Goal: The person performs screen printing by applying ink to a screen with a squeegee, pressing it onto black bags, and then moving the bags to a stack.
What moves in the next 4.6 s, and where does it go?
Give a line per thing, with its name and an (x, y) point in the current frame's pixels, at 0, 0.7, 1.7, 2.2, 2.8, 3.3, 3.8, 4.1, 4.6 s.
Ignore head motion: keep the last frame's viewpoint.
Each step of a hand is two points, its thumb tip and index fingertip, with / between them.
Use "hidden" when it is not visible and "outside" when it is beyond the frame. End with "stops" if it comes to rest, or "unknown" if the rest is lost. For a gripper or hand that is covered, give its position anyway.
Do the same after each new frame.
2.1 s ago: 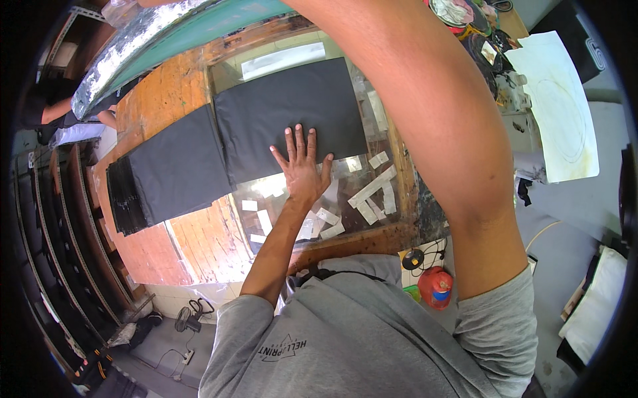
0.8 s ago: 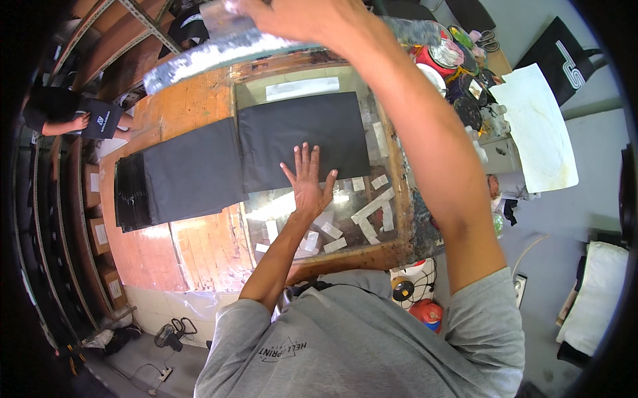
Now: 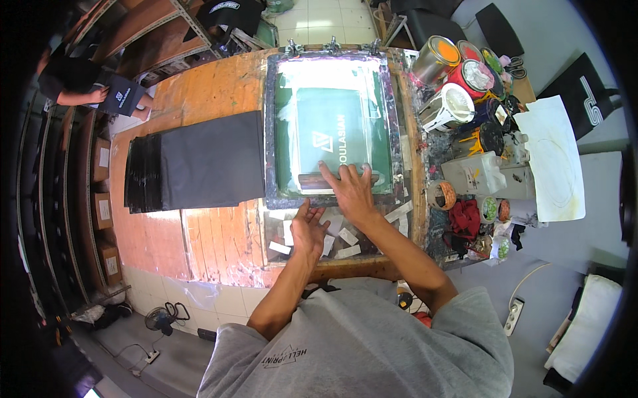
green mesh screen printing frame: (332, 127) (330, 128) (298, 66) (310, 28) (305, 34) (311, 40) (301, 45) (299, 45) (312, 45)
wooden squeegee: (334, 180) (325, 91) (291, 34) outside outside outside (319, 2) (315, 1) (283, 9)
black bag: hidden hidden (328, 146) (233, 148) (188, 166) stops
black bag: (211, 161) (211, 161) (211, 161) (211, 161) (241, 164) (236, 165) (217, 163) (212, 162) (299, 144)
left hand: (305, 200)/(306, 205) (306, 206)/(309, 207) (271, 142)/(259, 148) (180, 155)/(175, 162) (265, 184)/(257, 183) (266, 185)/(257, 184) (267, 186)/(257, 184) (245, 172)/(244, 174) (342, 167)/(335, 144)
right hand: (340, 183)/(322, 163) (333, 95)/(315, 77) (305, 15)/(335, 23) outside outside outside outside outside outside

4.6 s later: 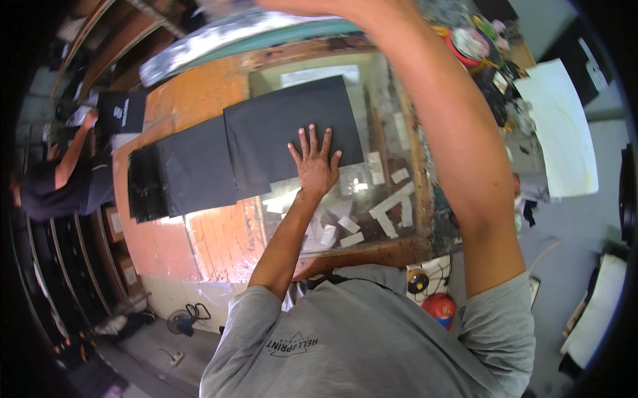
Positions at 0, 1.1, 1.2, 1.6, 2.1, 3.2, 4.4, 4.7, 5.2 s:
green mesh screen printing frame: (269, 35) (266, 29) (261, 27) (289, 72) (320, 116) (320, 119) (314, 112) (303, 106) (252, 56)
wooden squeegee: (231, 6) outside outside (252, 39) (324, 73) (325, 173) (322, 168) (308, 147) (242, 23)
black bag: (291, 134) (327, 128) (326, 128) (316, 133) hidden hidden hidden hidden (320, 132)
left hand: (338, 153)/(328, 130) (355, 168)/(339, 142) (356, 168)/(340, 142) (353, 166)/(330, 139) (299, 196)/(311, 196) (303, 197)/(308, 194) (299, 193)/(301, 199) (275, 187)/(282, 183) (271, 140)/(260, 144)
right hand: outside outside outside (258, 36)/(279, 21) (339, 78)/(317, 58) (330, 174)/(307, 156) (331, 167)/(303, 144) (289, 162)/(286, 116) (251, 2)/(281, 7)

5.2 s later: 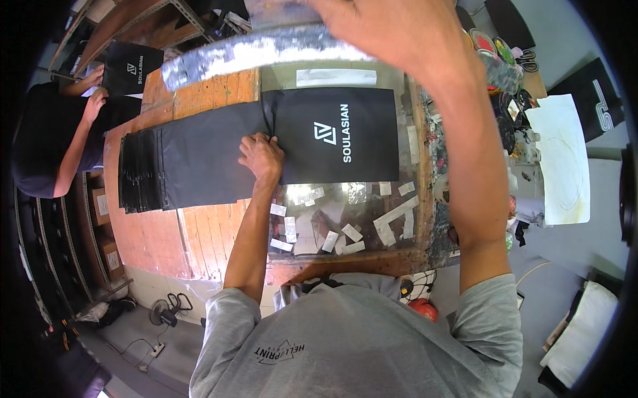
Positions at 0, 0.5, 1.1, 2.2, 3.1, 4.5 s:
green mesh screen printing frame: (294, 52) (302, 14) (317, 25) (304, 28) (325, 23) (335, 119)
wooden squeegee: (289, 10) outside outside outside outside (334, 166)
black bag: (331, 135) (179, 159) (58, 306) stops
black bag: (212, 154) (212, 154) (212, 154) (221, 163) (352, 135) hidden
left hand: (276, 137)/(264, 140) (129, 161)/(118, 161) unknown
right hand: outside/(336, 3) outside outside outside outside (340, 167)/(320, 144)

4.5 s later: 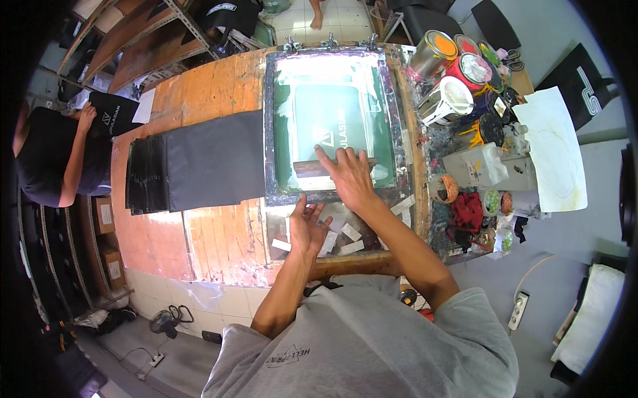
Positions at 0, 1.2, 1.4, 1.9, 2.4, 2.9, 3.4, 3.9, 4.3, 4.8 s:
green mesh screen printing frame: (332, 124) (332, 125) (330, 124) (328, 115) (306, 72) (302, 25) (301, 34) (297, 41) (307, 41) (297, 36)
wooden squeegee: (332, 167) (341, 62) (327, 84) (338, 164) (297, 33) outside outside (306, 1) (283, 8) outside
black bag: hidden hidden hidden hidden (329, 141) (237, 145) (154, 78) stops
black bag: (215, 161) (215, 161) (215, 161) (215, 161) (215, 161) (215, 161) (223, 161) (221, 162) (275, 151) (328, 140)
left hand: (301, 194)/(307, 199) (307, 202)/(308, 208) (308, 201)/(307, 206) (295, 188)/(302, 187) (270, 138)/(259, 146) (180, 156)/(176, 160) (261, 181)/(252, 182) (266, 177)/(260, 176) (324, 163)/(312, 142) (362, 169)/(356, 145)
right hand: (337, 168)/(318, 146) (350, 68)/(333, 48) (339, 89)/(316, 71) (327, 178)/(320, 141) (305, 19)/(329, 24) outside outside outside outside outside

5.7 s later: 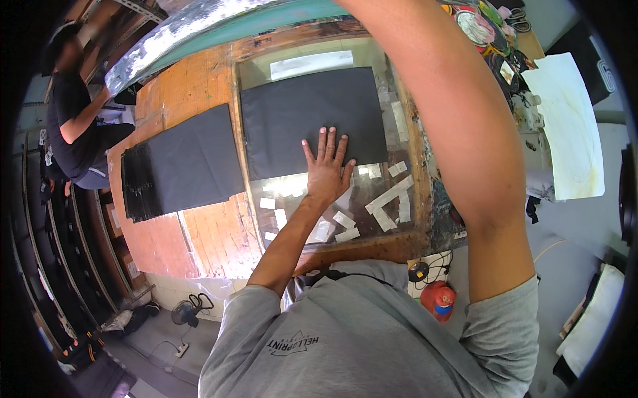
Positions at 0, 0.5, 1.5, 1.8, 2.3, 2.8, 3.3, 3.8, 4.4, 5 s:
green mesh screen printing frame: (224, 28) (290, 85) (313, 104) (313, 105) (310, 104) (297, 105) (250, 75) (230, 11) (250, 23) (233, 28)
wooden squeegee: (226, 55) (250, 87) (307, 101) (302, 57) (299, 73) (306, 161) (219, 33) outside outside outside
black bag: (313, 121) (305, 156) hidden hidden hidden hidden (310, 123) (216, 135) (104, 121) (104, 121)
black bag: (194, 159) (194, 159) (194, 159) (194, 159) (194, 159) (194, 159) (194, 159) (194, 159) (200, 162) (234, 157)
left hand: (352, 161)/(343, 137) (288, 180)/(274, 150) (296, 190)/(301, 187) (297, 192)/(301, 193) (297, 193)/(298, 197) (275, 187)/(278, 187) (250, 127)/(238, 134) (170, 155)/(165, 161) (244, 175)/(237, 178) (290, 154)/(277, 143)
right hand: outside (254, 77)/(264, 57) (313, 101)/(293, 87) (308, 58)/(289, 44) (312, 75)/(286, 62) (291, 175)/(283, 138) (215, 17)/(246, 6) outside outside outside

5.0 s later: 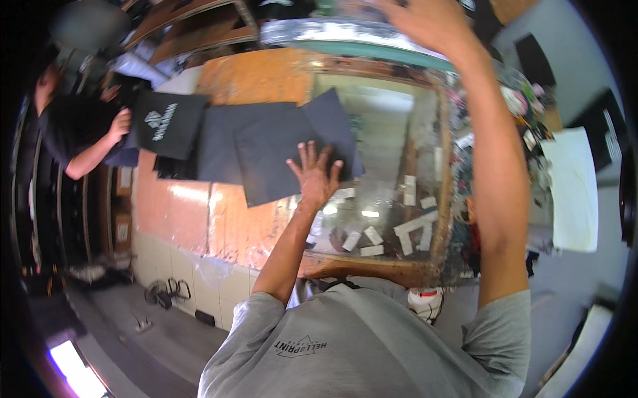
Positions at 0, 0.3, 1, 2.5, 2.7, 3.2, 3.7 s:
green mesh screen printing frame: (364, 42) (374, 46) (362, 41) (364, 53) (387, 113) (372, 129) (369, 133)
wooden squeegee: (374, 8) (348, 6) outside (345, 18) (368, 133) (368, 182) (369, 101)
black bag: (294, 149) (352, 138) hidden (370, 144) hidden hidden hidden
left hand: (341, 165)/(331, 153) (383, 168)/(376, 143) unknown
right hand: (385, 1)/(401, 8) outside/(388, 8) outside/(390, 4) (371, 15)/(387, 22) (365, 127)/(368, 100) (371, 183)/(360, 161) (375, 104)/(362, 86)

